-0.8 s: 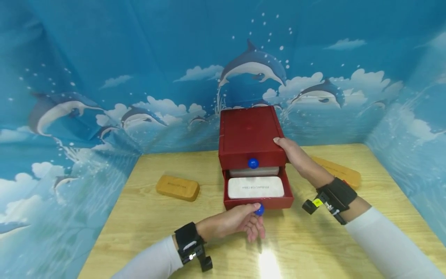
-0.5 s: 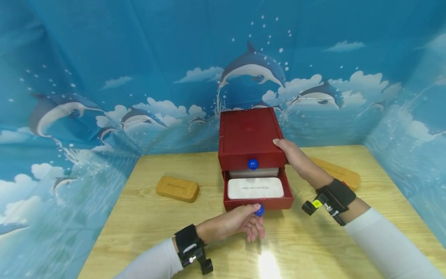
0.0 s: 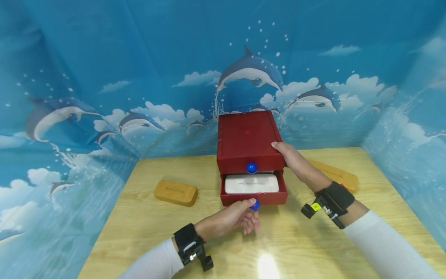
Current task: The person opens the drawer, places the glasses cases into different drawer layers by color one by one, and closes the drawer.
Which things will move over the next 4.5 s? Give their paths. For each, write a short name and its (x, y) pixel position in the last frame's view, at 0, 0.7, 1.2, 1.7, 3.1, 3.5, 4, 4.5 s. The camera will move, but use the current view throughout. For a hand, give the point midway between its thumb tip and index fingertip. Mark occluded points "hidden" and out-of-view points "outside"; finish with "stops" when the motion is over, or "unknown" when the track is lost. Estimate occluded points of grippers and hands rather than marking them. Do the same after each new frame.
red drawer with blue knob: (254, 198) (252, 184) (252, 181) (252, 181) (267, 187) (267, 187) (267, 187) hidden
red drawer with blue knob: (251, 164) (251, 164) (251, 164) (251, 164) (251, 164) (253, 165) (254, 170) (255, 176)
left hand: (255, 210) (254, 193) (253, 187) (253, 186) (254, 170) (255, 173) (256, 182) (259, 195)

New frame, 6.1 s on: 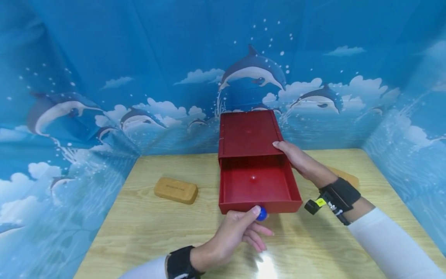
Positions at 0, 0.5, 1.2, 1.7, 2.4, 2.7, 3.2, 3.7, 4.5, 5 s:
yellow glasses case: (176, 191) (176, 191) (176, 191) (176, 191) (176, 191) (176, 191) (178, 190) (181, 189) (188, 180) (193, 173)
left hand: (263, 213) (263, 217) (258, 235) (227, 213) (201, 196) (193, 193) (190, 193) (191, 192) (196, 180) (202, 175)

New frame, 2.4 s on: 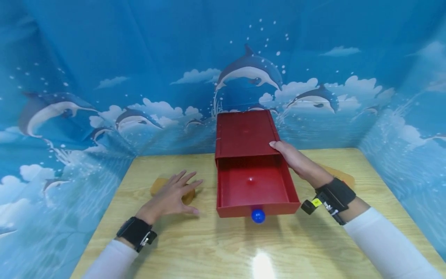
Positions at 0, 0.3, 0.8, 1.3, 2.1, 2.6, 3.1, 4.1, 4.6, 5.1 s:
yellow glasses case: (173, 191) (173, 191) (175, 192) (177, 190) (185, 181) (189, 175) (206, 169) (243, 164) (257, 163) (263, 169)
left hand: (198, 197) (190, 194) (187, 193) (188, 193) (193, 181) (198, 176) (215, 167) (254, 165) (268, 166) (274, 174)

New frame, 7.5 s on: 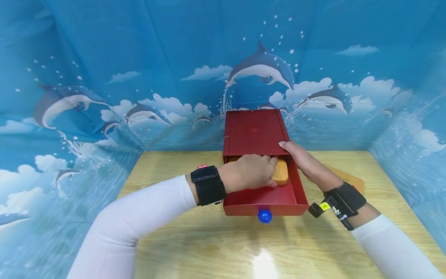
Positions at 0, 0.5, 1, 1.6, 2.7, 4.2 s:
left hand: (276, 176) (290, 179) (289, 216) (281, 246) (217, 184) (235, 133)

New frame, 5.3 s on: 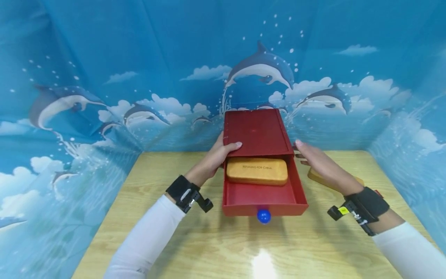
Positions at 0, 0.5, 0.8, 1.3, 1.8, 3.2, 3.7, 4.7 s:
yellow glasses case: (334, 181) (334, 181) (334, 181) (331, 177) (331, 176) (336, 163) (333, 149) (291, 160)
right hand: (293, 143) (314, 152) (322, 160) (325, 174) (325, 177) (329, 166) (323, 150) (278, 160)

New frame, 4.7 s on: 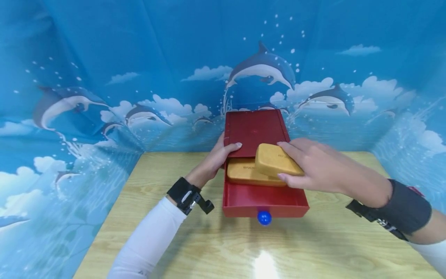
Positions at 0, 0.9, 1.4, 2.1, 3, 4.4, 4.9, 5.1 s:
yellow glasses case: (284, 164) (255, 185) (254, 191) (256, 190) (259, 192) (263, 192) stops
right hand: (279, 161) (249, 187) (245, 191) (248, 194) (254, 197) (259, 208) (262, 241) (259, 244)

